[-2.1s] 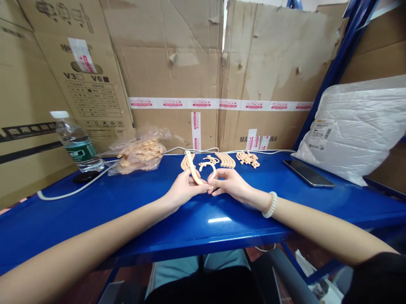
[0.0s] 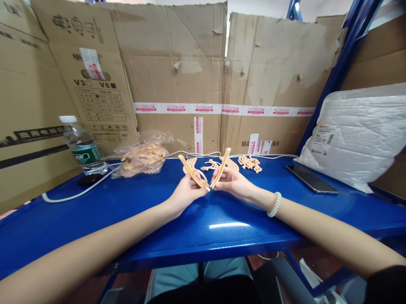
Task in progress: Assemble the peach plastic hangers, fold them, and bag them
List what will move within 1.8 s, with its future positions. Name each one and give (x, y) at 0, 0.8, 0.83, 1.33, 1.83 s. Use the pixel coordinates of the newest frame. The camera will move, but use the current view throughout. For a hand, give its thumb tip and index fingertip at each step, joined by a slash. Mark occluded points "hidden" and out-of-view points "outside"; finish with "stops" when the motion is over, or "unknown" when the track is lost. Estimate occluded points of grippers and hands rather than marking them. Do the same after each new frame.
peach plastic hanger hook: (203, 177) (205, 174) (205, 174) (207, 172) (204, 165)
left hand: (210, 191)/(202, 180) (211, 192)/(203, 181) (211, 193)/(203, 181) (209, 193)/(205, 185) (193, 174)/(193, 173)
right hand: (214, 186)/(215, 177) (213, 190)/(215, 179) (213, 191)/(214, 180) (210, 190)/(214, 181) (231, 177)/(231, 173)

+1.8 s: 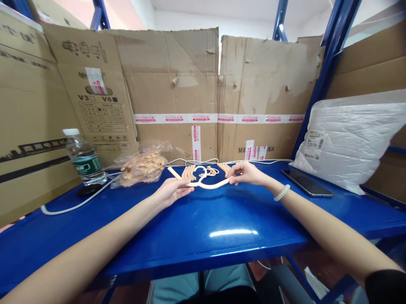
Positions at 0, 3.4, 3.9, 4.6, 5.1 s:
peach plastic hanger arm: (184, 181) (191, 191) (191, 191) (194, 193) (192, 194)
peach plastic hanger hook: (203, 172) (208, 181) stops
peach plastic hanger arm: (219, 183) (226, 188) stops

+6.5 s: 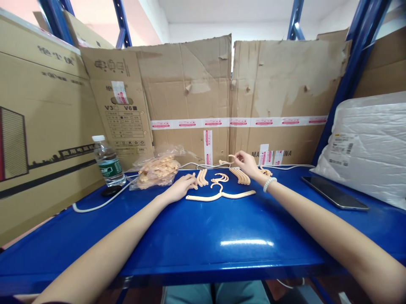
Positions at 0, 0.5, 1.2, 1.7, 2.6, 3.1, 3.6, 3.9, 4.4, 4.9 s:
peach plastic hanger arm: (194, 180) (205, 176) (210, 187) (204, 184) (201, 189) (201, 187) (200, 187) (202, 189) (200, 183) (202, 182)
peach plastic hanger hook: (228, 160) (234, 178) (230, 183) (228, 178) (227, 175) (230, 174) (227, 171) (226, 173) (227, 175) (222, 176)
left hand: (194, 185)/(197, 188) (207, 181)/(207, 181) (229, 199)/(220, 192) (224, 194)/(215, 190) (220, 192)/(213, 192) (222, 192)/(214, 192) (220, 190)/(213, 190) (220, 191)/(215, 192) (219, 190)/(210, 186) (223, 195)/(212, 185)
right hand: (233, 157)/(234, 161) (227, 170)/(233, 174) (221, 182)/(227, 186) (218, 194)/(219, 194) (224, 191)/(226, 189) (223, 191)/(229, 187) (223, 186)/(227, 187) (222, 186)/(227, 188) (222, 188)/(226, 190) (222, 184)/(220, 186)

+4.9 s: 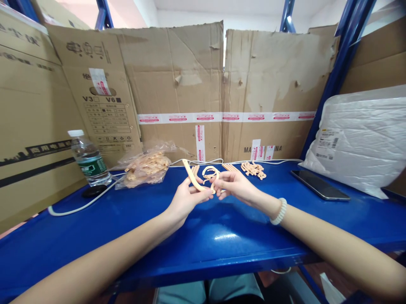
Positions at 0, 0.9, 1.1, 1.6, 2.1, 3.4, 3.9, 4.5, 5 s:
peach plastic hanger arm: (193, 179) (192, 179) (191, 179) (190, 178) (190, 177) (190, 168) (196, 199) stops
peach plastic hanger hook: (213, 172) (209, 171) (209, 171) (208, 171) (207, 185) (213, 155) (212, 180) stops
peach plastic hanger arm: (226, 167) (230, 166) (223, 162) (214, 163) (223, 172) (230, 170) (229, 195) (232, 195) (235, 195)
left hand: (215, 191)/(203, 181) (212, 188)/(202, 181) (214, 188)/(201, 181) (213, 190)/(200, 181) (213, 193)/(201, 181) (179, 166)/(178, 162) (182, 199)/(179, 196) (185, 200)/(187, 195) (186, 192)/(185, 187)
right hand: (214, 180)/(212, 182) (232, 164)/(230, 166) (235, 157)/(234, 153) (223, 178)/(221, 168) (213, 191)/(215, 182) (239, 172)/(239, 169) (241, 196)/(239, 190) (244, 198)/(244, 192) (276, 161)/(275, 158)

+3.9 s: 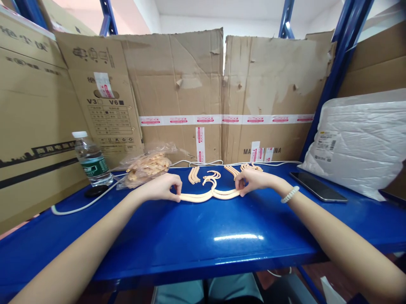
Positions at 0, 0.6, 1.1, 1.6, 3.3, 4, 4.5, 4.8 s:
left hand: (182, 199)/(178, 197) (185, 201)/(187, 196) (186, 193)/(185, 188) (185, 184)/(186, 180) stops
right hand: (240, 197)/(238, 192) (243, 199)/(243, 193) (275, 163)/(274, 160) unknown

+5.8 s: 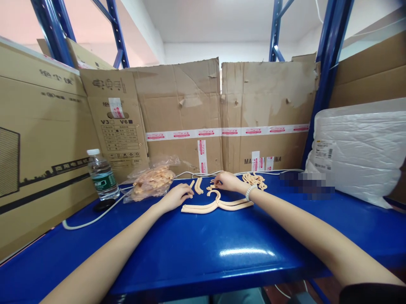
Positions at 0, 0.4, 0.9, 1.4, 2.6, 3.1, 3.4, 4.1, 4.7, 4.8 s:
peach plastic hanger arm: (191, 187) (189, 180) (204, 181) (188, 198) (192, 205) (193, 201) (194, 200) (195, 197) stops
peach plastic hanger hook: (216, 183) (218, 175) (216, 189) (220, 185) (219, 191) (219, 192) (220, 192) (220, 192) (213, 193) (213, 192)
left hand: (191, 195)/(195, 196) (189, 183)/(193, 184) (208, 196)/(203, 184) (212, 204)/(200, 204) (216, 211)/(204, 214) (219, 212)/(206, 212) (220, 212)/(206, 211) (219, 210)/(205, 204) (220, 208)/(207, 203) (219, 206)/(207, 202)
right hand: (217, 186)/(216, 187) (221, 172)/(220, 176) (218, 194)/(219, 189) (216, 200)/(219, 198) (213, 207)/(219, 206) (214, 207)/(220, 205) (214, 207)/(220, 205) (211, 205)/(218, 205) (286, 163)/(279, 164) (305, 171)/(297, 175)

